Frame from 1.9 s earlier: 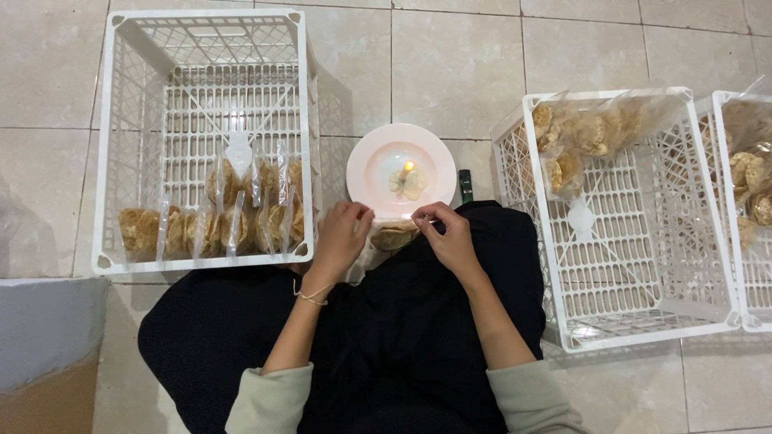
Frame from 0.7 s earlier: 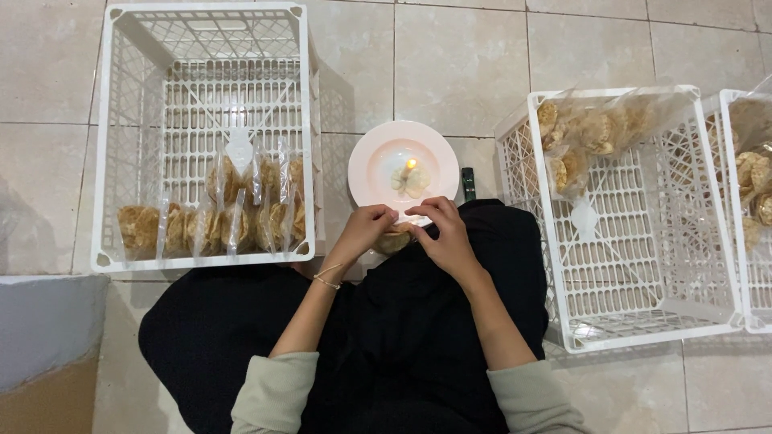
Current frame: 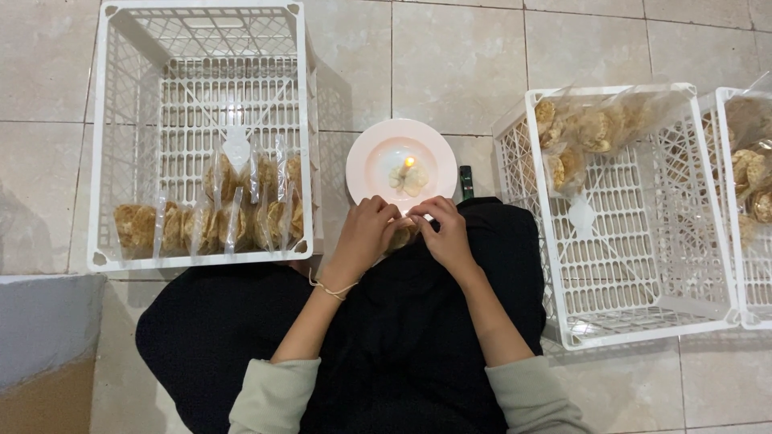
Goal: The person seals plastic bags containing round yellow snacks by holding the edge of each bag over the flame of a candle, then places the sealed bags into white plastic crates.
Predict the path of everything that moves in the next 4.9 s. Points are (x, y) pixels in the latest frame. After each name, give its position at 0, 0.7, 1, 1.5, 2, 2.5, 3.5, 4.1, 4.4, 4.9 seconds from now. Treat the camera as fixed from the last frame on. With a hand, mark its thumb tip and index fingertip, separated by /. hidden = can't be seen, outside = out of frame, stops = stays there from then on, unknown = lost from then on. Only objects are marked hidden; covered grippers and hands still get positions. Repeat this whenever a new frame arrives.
clear plastic bag of round yellow snacks: (402, 234) (398, 229) (397, 228) (396, 224) (395, 222) (395, 221) (389, 214) (381, 204) stops
left hand: (402, 224)/(396, 221) (394, 210)/(388, 212) (395, 209)/(392, 212) (383, 201)/(374, 189) (375, 194)/(373, 189) (371, 194)/(371, 195) (364, 180)/(364, 186) (354, 170)/(355, 177) stops
right hand: (411, 216)/(409, 214) (410, 213)/(409, 203) (411, 206)/(408, 203) (428, 194)/(422, 195) (429, 194)/(425, 193) (427, 192)/(421, 194) (420, 182)/(416, 185) (410, 172)/(407, 173) stops

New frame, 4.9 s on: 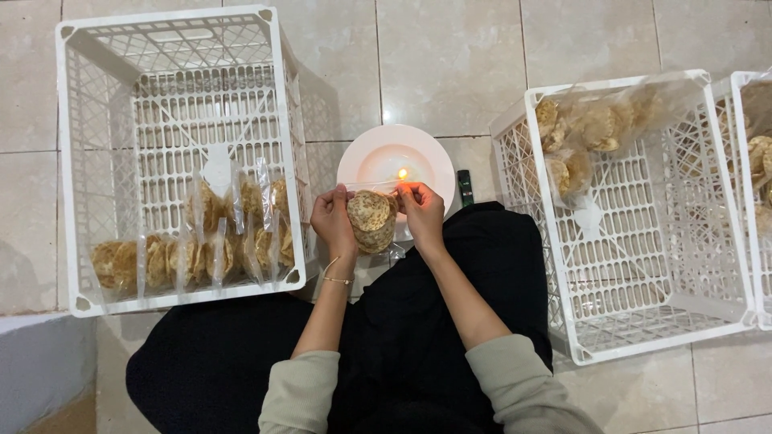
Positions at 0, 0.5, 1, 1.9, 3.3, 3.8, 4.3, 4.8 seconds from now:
clear plastic bag of round yellow snacks: (372, 219) (371, 218) (371, 217) (375, 216) (385, 216) (388, 215) (387, 214) (382, 214)
left hand: (339, 186)/(341, 192) (338, 185)/(341, 191) (339, 183)/(340, 191) (343, 181)/(346, 187) (355, 178)/(357, 185) (359, 178)/(361, 184) (356, 175)/(360, 182) (352, 177)/(355, 183)
right hand: (400, 186)/(397, 186) (399, 185)/(397, 186) (399, 183)/(396, 185) (405, 183)/(401, 185) (416, 183)/(411, 185) (419, 183)/(415, 185) (416, 181)/(412, 185) (413, 182)/(408, 184)

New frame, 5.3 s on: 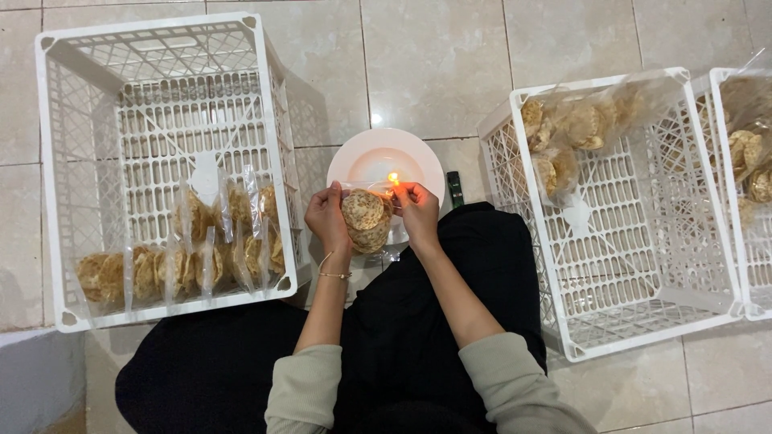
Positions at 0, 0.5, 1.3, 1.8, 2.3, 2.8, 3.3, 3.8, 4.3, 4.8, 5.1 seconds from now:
clear plastic bag of round yellow snacks: (367, 218) (363, 220) (378, 217) (383, 216) (386, 216) (381, 217) (375, 215) (372, 230) (376, 252) stops
left hand: (334, 183)/(338, 189) (330, 185)/(334, 190) (349, 177)/(354, 185) (357, 176)/(359, 184) (360, 174)/(363, 182) (352, 176)/(355, 184) (345, 178)/(347, 184) (342, 193)/(343, 199) (344, 218)/(346, 222) (352, 219)/(355, 225) (352, 219)/(355, 225)
right hand: (396, 186)/(392, 188) (391, 186)/(387, 188) (409, 184)/(405, 186) (414, 185)/(410, 188) (418, 183)/(414, 186) (412, 183)/(408, 186) (404, 182)/(401, 184) (405, 203)/(402, 204) (409, 228)/(410, 219) (412, 224)/(413, 216) (402, 233)/(405, 226)

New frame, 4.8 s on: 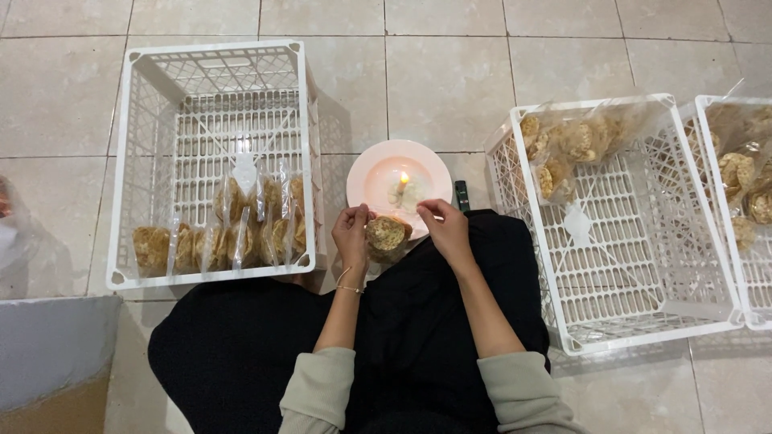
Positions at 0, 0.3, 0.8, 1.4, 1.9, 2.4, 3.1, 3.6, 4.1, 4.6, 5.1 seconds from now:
clear plastic bag of round yellow snacks: (387, 236) (387, 237) (389, 238) (391, 237) (392, 236) (390, 231) (391, 230) (398, 227) (400, 222) stops
left hand: (364, 202)/(366, 209) (365, 203)/(366, 209) (366, 204)/(368, 209) (370, 204)/(371, 210) (370, 203)/(372, 209) (362, 198)/(365, 205) (359, 198)/(362, 205) (372, 194)/(373, 202) (381, 190)/(378, 192) (379, 189)/(375, 189) (379, 186)/(375, 186)
right hand: (416, 208)/(418, 203) (407, 216)/(410, 211) (403, 218)/(405, 214) (402, 215)/(402, 213) (399, 209)/(401, 201) (403, 208)/(405, 202) (429, 200)/(430, 214) (416, 199)/(417, 201) (419, 192)/(419, 198) (415, 185)/(416, 193) (418, 185)/(418, 191)

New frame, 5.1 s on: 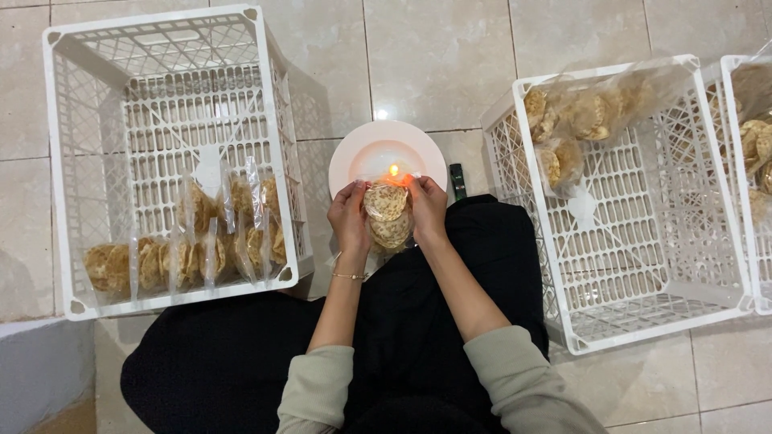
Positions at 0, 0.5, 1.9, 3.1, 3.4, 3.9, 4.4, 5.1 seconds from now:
clear plastic bag of round yellow snacks: (388, 215) (388, 215) (397, 215) (403, 214) stops
left hand: (362, 182)/(358, 181) (364, 180)/(360, 180) (373, 179)/(371, 179) (383, 177)/(381, 177) (386, 179)/(382, 178) (390, 179)/(385, 178) (397, 179)/(391, 177) (390, 178)/(385, 178)
right hand: (406, 177)/(407, 185) (408, 177)/(407, 186) (419, 177)/(420, 186) (427, 180)/(428, 188) (430, 179)/(430, 189) stops

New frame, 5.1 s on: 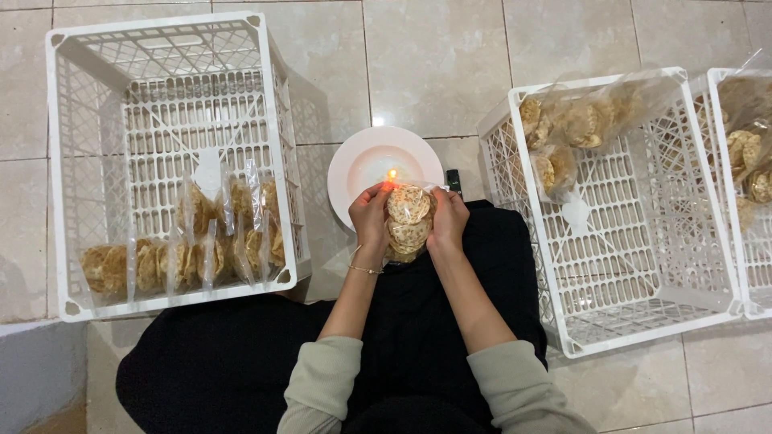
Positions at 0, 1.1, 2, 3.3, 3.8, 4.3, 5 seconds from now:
clear plastic bag of round yellow snacks: (408, 219) (392, 218) (382, 228) (391, 233) stops
left hand: (392, 184)/(386, 183) (371, 181)/(368, 183) (365, 194)/(365, 191) (380, 204)/(379, 199) (387, 206)/(385, 202) (392, 208)/(388, 203) (385, 204)/(381, 201)
right hand: (435, 189)/(436, 196) (417, 181)/(418, 191) (406, 203)/(414, 185) (401, 203)/(399, 194) (394, 209)/(394, 207) (388, 210)/(390, 203) (407, 195)/(410, 196)

